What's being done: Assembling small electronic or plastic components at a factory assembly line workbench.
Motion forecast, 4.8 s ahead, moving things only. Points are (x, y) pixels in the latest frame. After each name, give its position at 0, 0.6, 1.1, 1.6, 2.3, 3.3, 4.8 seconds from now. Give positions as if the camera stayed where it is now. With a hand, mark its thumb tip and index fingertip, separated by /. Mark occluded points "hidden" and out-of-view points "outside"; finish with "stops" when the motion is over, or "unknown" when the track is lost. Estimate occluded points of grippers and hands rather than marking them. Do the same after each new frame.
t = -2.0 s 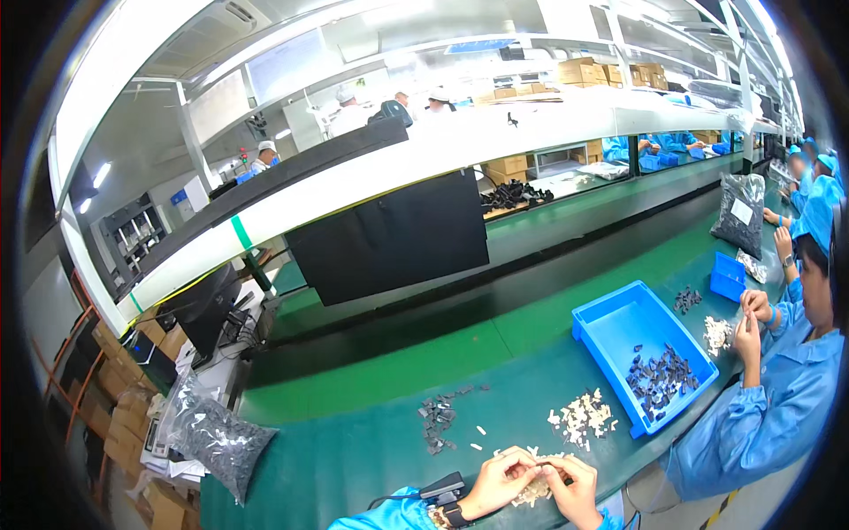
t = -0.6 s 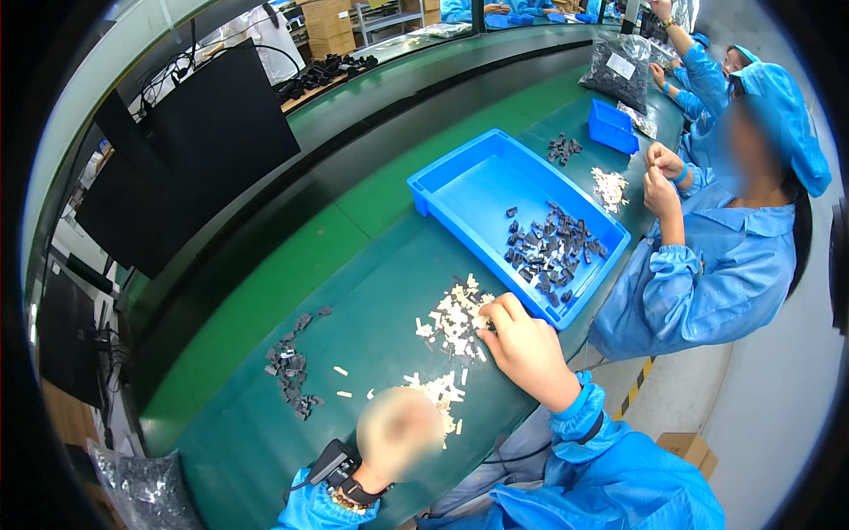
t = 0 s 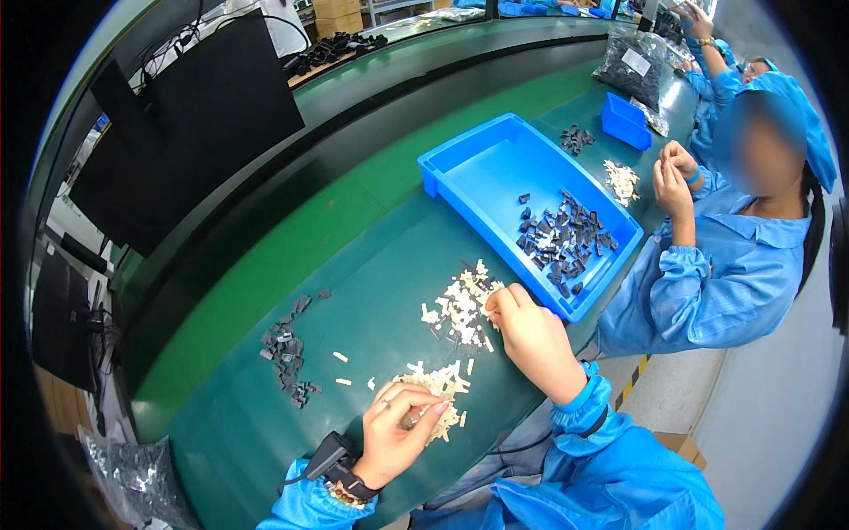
small black adhesive strip with cream backing: hidden hidden (498, 315) (488, 317) (424, 394) (430, 383) (430, 383)
left hand: (441, 405)/(438, 400) (476, 409)/(478, 373) (463, 407)/(465, 387) (448, 405)/(448, 402) (415, 398)/(417, 392) (425, 389)/(424, 380) (417, 387)/(419, 381)
right hand: (499, 317)/(497, 307) (498, 317)/(496, 302) (502, 319)/(506, 313) (493, 324)/(492, 318) (435, 398)/(431, 390) (440, 386)/(441, 379) (440, 390)/(437, 381)

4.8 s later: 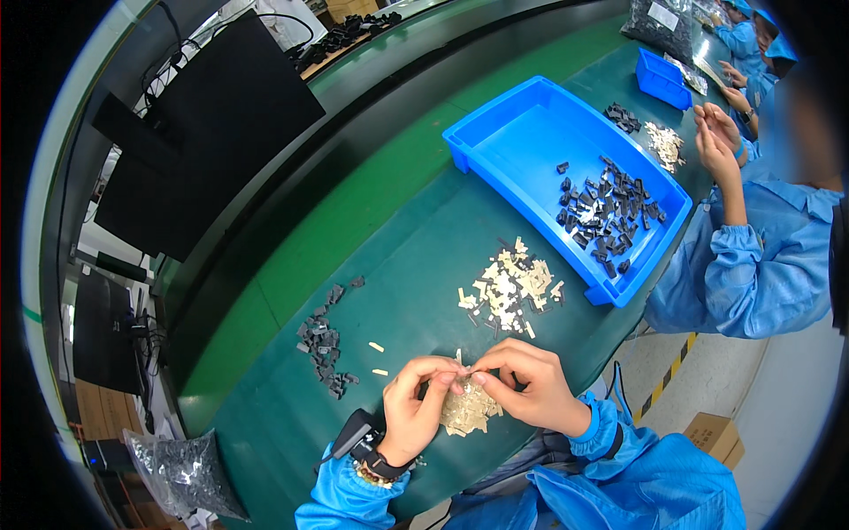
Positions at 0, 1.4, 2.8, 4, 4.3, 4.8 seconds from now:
small black adhesive strip with cream backing: (467, 371) (463, 380) (496, 357) (473, 317) (474, 328) (476, 325)
left hand: (454, 375)/(456, 369) (459, 383)/(453, 383) (368, 331)/(366, 319) (463, 366)/(468, 350) (470, 375)/(476, 357) (446, 482)/(459, 469)
right hand: (478, 378)/(475, 369) (477, 385)/(476, 379) (498, 364)/(497, 359) (469, 370)/(479, 312) (473, 366)/(477, 320) (472, 360)/(472, 320)

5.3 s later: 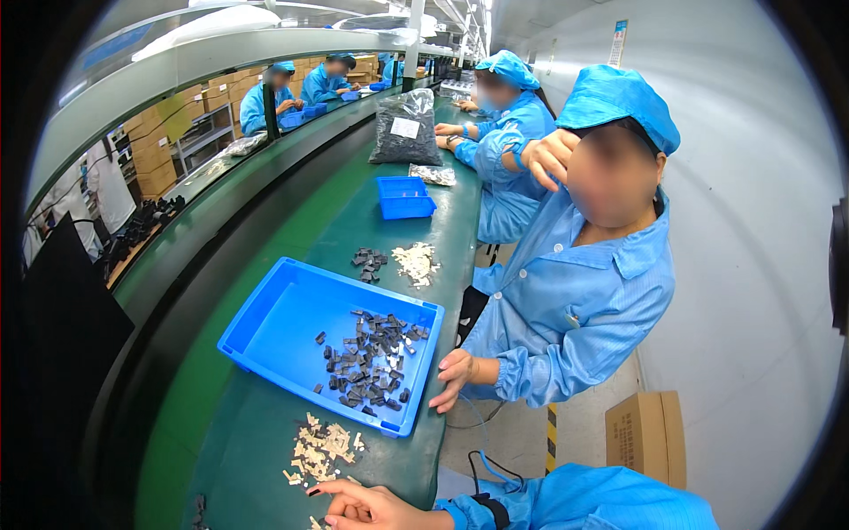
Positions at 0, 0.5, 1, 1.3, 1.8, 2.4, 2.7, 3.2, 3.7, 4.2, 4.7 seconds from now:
small black adhesive strip with cream backing: (313, 492) (314, 489) (315, 490) (316, 490) (318, 492) (323, 488) (320, 489) (311, 493) (335, 480) stops
left hand: outside outside outside outside outside outside outside outside (313, 527)/(308, 519) outside/(318, 525) outside
right hand: (335, 523)/(313, 487) (333, 520)/(314, 485) (334, 518)/(318, 486) (333, 519)/(315, 487) (334, 518)/(316, 488) (337, 515)/(321, 486) (333, 516)/(317, 486) (328, 520)/(310, 488) (343, 512)/(329, 479) stops

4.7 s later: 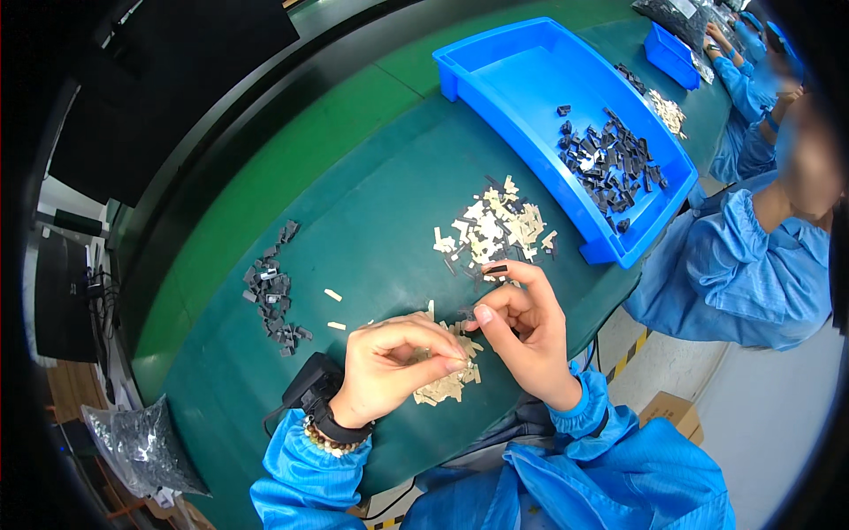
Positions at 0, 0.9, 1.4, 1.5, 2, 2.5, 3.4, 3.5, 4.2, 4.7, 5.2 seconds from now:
small black adhesive strip with cream backing: (496, 269) (491, 272) (488, 272) (497, 272) (492, 274) (475, 292) (444, 325) (444, 326) (443, 326) (444, 327) hidden
small black plastic housing: (468, 315) (464, 316) (465, 318) (475, 317) (472, 326) (471, 317) (442, 331) (443, 331) (443, 332) (442, 332) (446, 355)
left hand: (456, 365)/(457, 354) (510, 465)/(524, 457) (515, 455)/(539, 447) (517, 433)/(535, 427) (459, 339)/(449, 312) (431, 331)/(434, 310) (422, 345)/(431, 320) (422, 344)/(431, 320) (422, 347)/(434, 321) (424, 345)/(434, 321) (415, 360)/(432, 345)
right hand: (480, 311)/(489, 266) (477, 316)/(482, 272) (478, 314)/(485, 272) (487, 311)/(494, 270) (484, 311)/(487, 268) (500, 307)/(495, 301) (457, 332)/(462, 333) (458, 332)/(462, 332) (456, 334)/(460, 335) (454, 333)/(461, 335) (455, 359)/(461, 355)

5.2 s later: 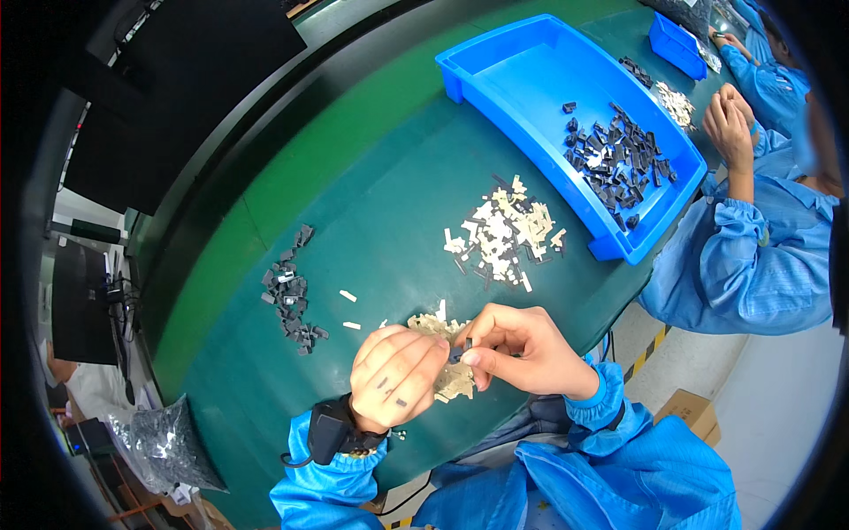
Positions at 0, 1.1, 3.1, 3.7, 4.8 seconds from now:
small black plastic housing: (458, 352) (481, 329) hidden hidden hidden
small black adhesive strip with cream backing: hidden hidden hidden (533, 237) (468, 327)
left hand: (428, 357)/(443, 343) (456, 331)/(459, 323) (466, 340)/(463, 332) (471, 344)/(471, 337) (463, 336)/(458, 328)
right hand: (466, 356)/(473, 352) (490, 332)/(490, 318) (554, 256)/(549, 236) (537, 245)/(544, 234) (471, 330)/(473, 323)

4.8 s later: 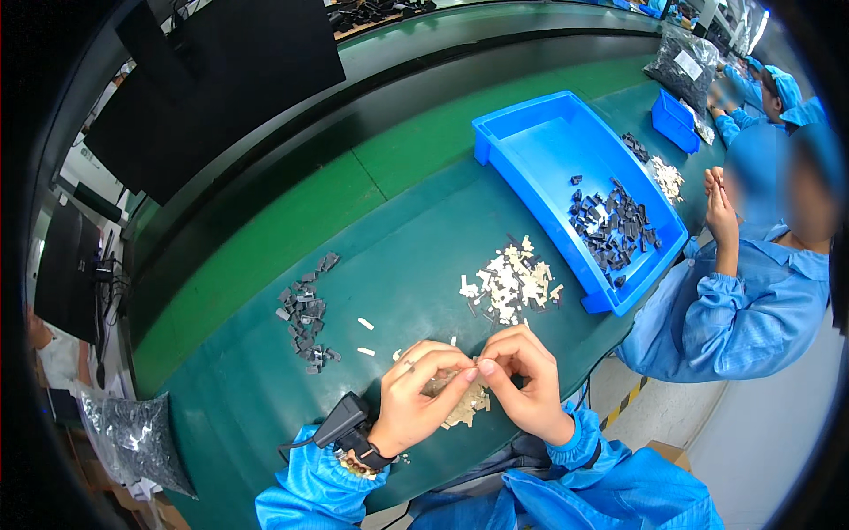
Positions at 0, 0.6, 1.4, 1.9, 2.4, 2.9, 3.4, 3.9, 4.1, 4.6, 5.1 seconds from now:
small black adhesive strip with cream backing: (476, 362) (472, 364) (464, 358) (465, 358) (461, 361) (470, 366) (467, 377) (475, 394) stops
left hand: (471, 370)/(468, 362) (463, 366)/(464, 359) (452, 362)/(454, 356) (452, 362)/(455, 357) (441, 361)/(449, 358) (452, 382)/(468, 369) (447, 361)/(454, 356) (467, 391)/(462, 383) (467, 396)/(467, 391) stops
right hand: (478, 364)/(481, 358) (476, 366)/(482, 360) (473, 367)/(473, 357) (472, 367)/(473, 358) (471, 372)/(480, 374) (475, 375)/(478, 368) (476, 381)/(475, 371) (475, 391)/(477, 382) (481, 396)/(479, 386) (485, 400)/(477, 389) (491, 400)/(477, 387)

